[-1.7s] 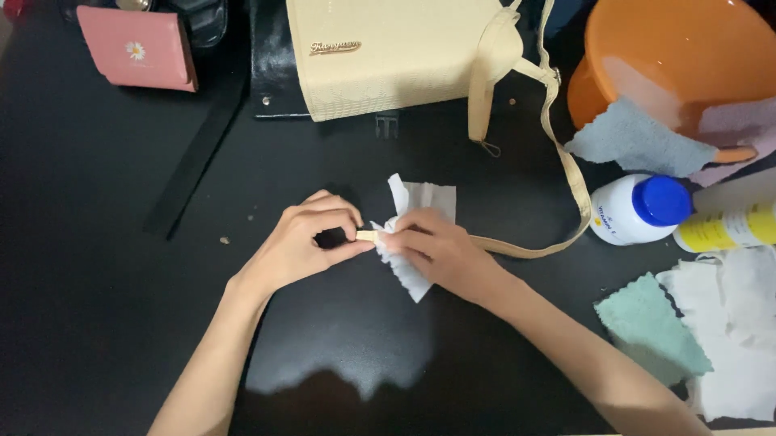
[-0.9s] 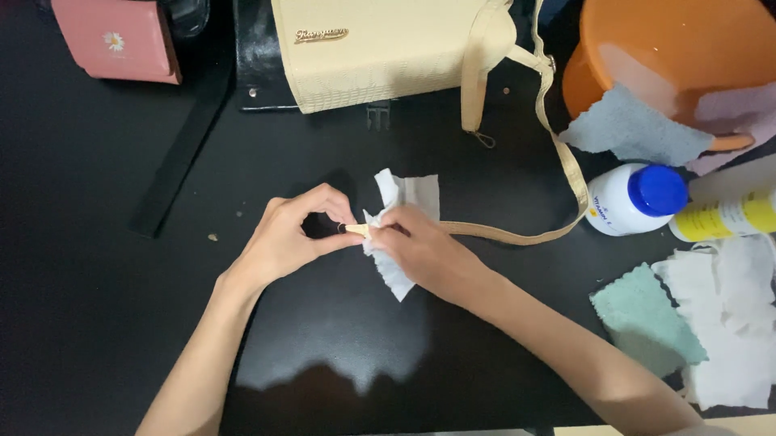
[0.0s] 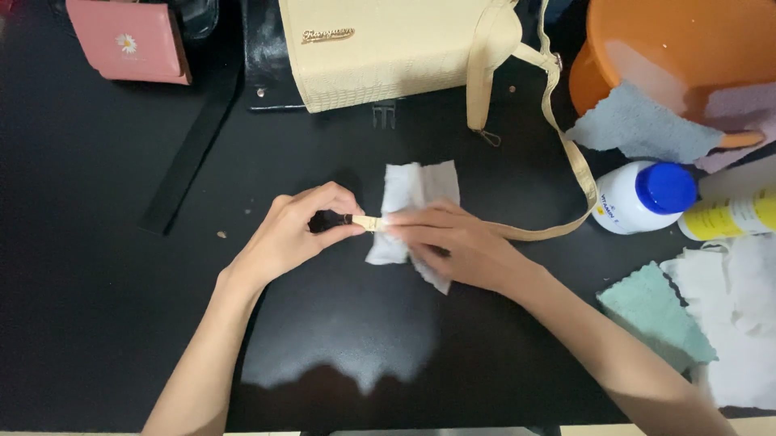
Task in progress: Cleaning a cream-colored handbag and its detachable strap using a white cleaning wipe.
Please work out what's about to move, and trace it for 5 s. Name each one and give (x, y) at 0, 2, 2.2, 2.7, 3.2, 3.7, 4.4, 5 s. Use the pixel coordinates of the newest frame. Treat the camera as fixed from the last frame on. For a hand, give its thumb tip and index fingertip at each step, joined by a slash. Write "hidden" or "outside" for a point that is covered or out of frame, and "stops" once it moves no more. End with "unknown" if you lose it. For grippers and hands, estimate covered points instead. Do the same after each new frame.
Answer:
white cleaning wipe: (412, 216) (405, 215) (405, 215) (402, 198) (405, 195) (406, 194) (390, 192) (411, 194)
left hand: (359, 233)/(360, 213) (354, 226)/(372, 202) (354, 227)/(369, 201) (359, 223)/(365, 210) (360, 223)/(361, 213) stops

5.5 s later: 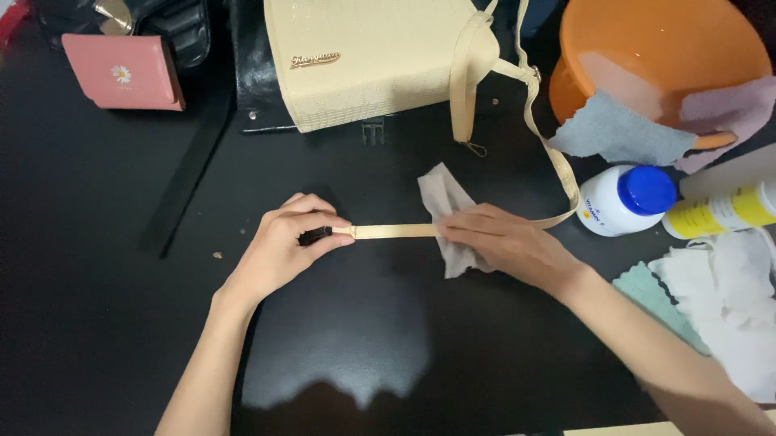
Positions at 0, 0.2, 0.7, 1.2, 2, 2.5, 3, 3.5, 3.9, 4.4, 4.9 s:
white cleaning wipe: (451, 216) (402, 214) (388, 211) (406, 213) (386, 214) (405, 218) (420, 221) (393, 234) (447, 227) (373, 232) (424, 228)
cream detachable bag strap: (553, 220) (548, 223) (525, 218) (527, 217) (524, 218) (524, 216) (529, 215) (525, 218) (536, 200) (491, 202) (502, 188)
right hand: (476, 244)/(445, 238) (412, 253)/(388, 247) (389, 239)/(376, 239) (417, 235)/(400, 235) (383, 239)/(374, 237) (397, 240)/(396, 233) (403, 243)/(404, 236) (376, 242)/(377, 239) (441, 246)/(437, 237) (355, 240)/(352, 239) (420, 239)/(414, 233)

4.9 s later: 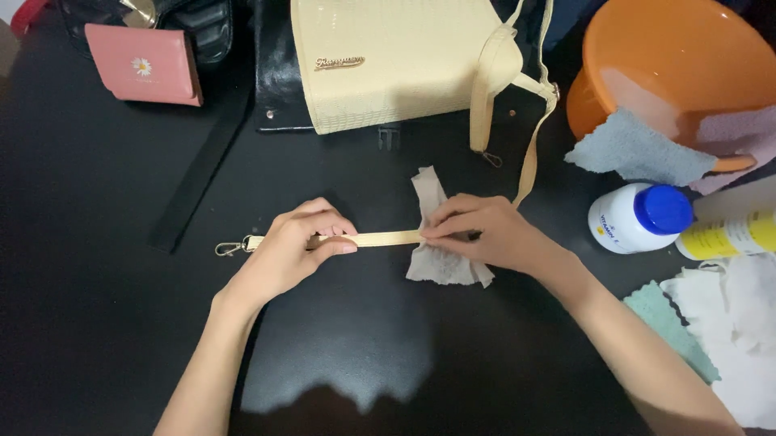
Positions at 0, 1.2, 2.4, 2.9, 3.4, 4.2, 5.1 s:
white cleaning wipe: (436, 235) (552, 272) (376, 226) (409, 230) (371, 232) (364, 228) (429, 230)
cream detachable bag strap: (519, 199) (490, 254) (512, 251) (517, 250) (511, 253) (509, 248) (531, 240)
right hand: (432, 246)/(427, 239) (558, 241)/(533, 214) (371, 243)/(367, 234) (407, 250)/(421, 239) (376, 246)/(386, 237) (367, 242)/(376, 234) (433, 246)/(452, 239)

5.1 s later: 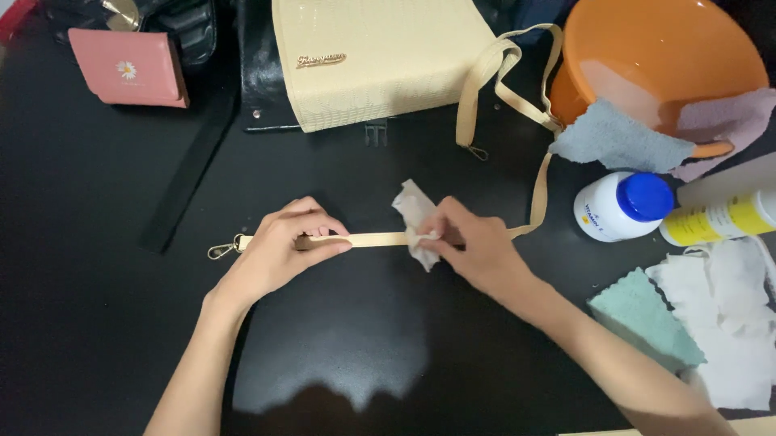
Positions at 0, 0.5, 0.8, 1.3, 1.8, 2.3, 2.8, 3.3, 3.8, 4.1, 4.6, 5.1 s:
white cleaning wipe: (417, 224) (367, 223) (410, 225) (402, 226) (402, 229) (382, 230) (424, 227) (403, 227) (368, 228) (410, 230) (402, 230) (413, 229)
cream detachable bag strap: (517, 231) (498, 239) (512, 234) (502, 236) (500, 229) (487, 232) (511, 207) (504, 218) (480, 232) (505, 214) (497, 214) (497, 206)
left hand: (343, 253)/(350, 240) (341, 251)/(347, 240) (343, 253)/(349, 242) (342, 253)/(347, 242) (385, 256)/(389, 244) (361, 257)/(368, 244) (359, 259)/(365, 248) (358, 259)/(365, 248) (359, 259)/(365, 248) (359, 261)/(365, 249) (362, 272)/(360, 252) (366, 263)/(364, 257)
right hand: (421, 240)/(440, 232) (374, 240)/(384, 231) (417, 246)/(434, 238) (404, 249)/(421, 237) (406, 250)/(419, 237) (389, 249)/(395, 237) (430, 250)/(441, 233) (412, 253)/(420, 233) (373, 250)/(381, 236) (414, 253)/(431, 235) (409, 252)/(422, 237) (429, 245)/(434, 240)

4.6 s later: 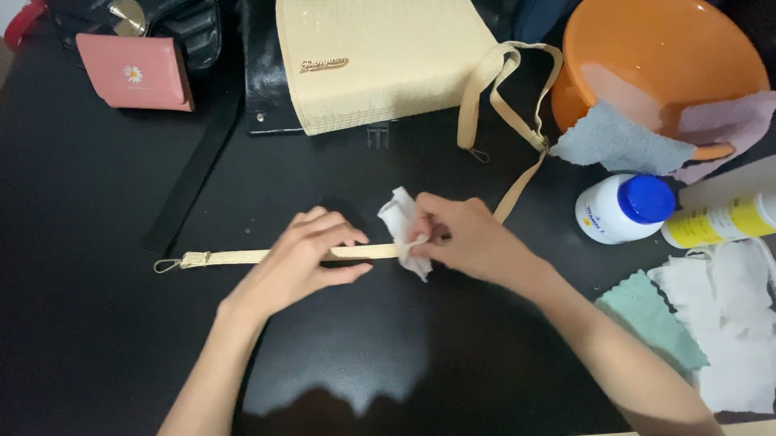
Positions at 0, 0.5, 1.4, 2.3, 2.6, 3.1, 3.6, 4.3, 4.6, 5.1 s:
white cleaning wipe: (405, 231) (416, 231) (444, 224) (420, 235) (382, 239) (437, 229) (418, 225) (498, 221) (508, 237) (515, 245)
cream detachable bag strap: (500, 216) (500, 208) (422, 245) (401, 253) (476, 232) (412, 250) (403, 255) (429, 249) stops
left hand: (365, 273)/(364, 253) (370, 265)/(367, 258) (364, 260)/(367, 257) (376, 265)/(374, 259) (376, 264)/(369, 260) (369, 266)/(367, 258) (379, 266)/(380, 261) (376, 265)/(378, 266) stops
right hand: (412, 253)/(425, 239) (432, 247)/(436, 241) (449, 246)/(473, 223) (431, 262)/(443, 239) (398, 264)/(400, 249) (443, 248)/(464, 232) (424, 234)/(451, 230) (492, 225)/(481, 220) (495, 247)/(489, 228) (525, 253)/(496, 247)

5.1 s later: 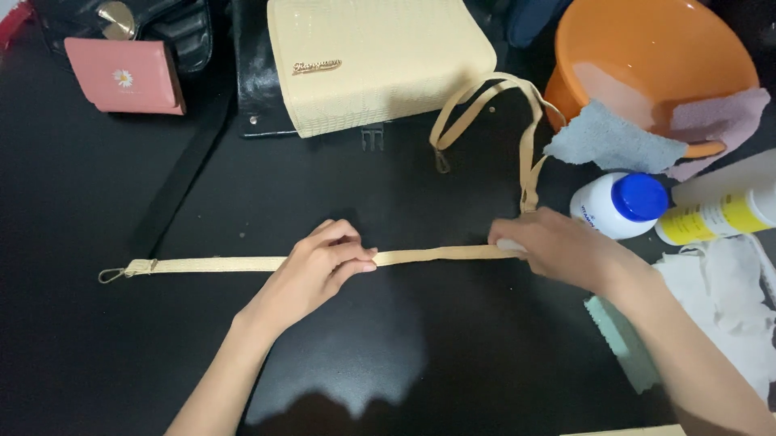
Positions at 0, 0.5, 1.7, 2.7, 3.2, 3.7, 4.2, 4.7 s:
white cleaning wipe: (509, 245) (426, 248) (421, 254) (355, 257) (391, 253) (426, 252) (366, 255) (460, 254)
cream detachable bag strap: (427, 254) (390, 258) (393, 254) (447, 251) (363, 256) (390, 255) (460, 255) (413, 253)
left hand: (373, 265)/(373, 269) (369, 265)/(370, 271) (351, 264)/(355, 271) (339, 265)/(352, 266) (338, 267)/(347, 270) (340, 268)/(346, 265) (338, 267)/(345, 270) (341, 267)/(343, 272)
right hand: (519, 252)/(491, 247) (423, 245)/(418, 236) (424, 255)/(410, 260) (353, 257)/(353, 260) (395, 255)/(391, 258) (427, 259)/(426, 265) (379, 255)/(371, 266) (484, 262)/(457, 260)

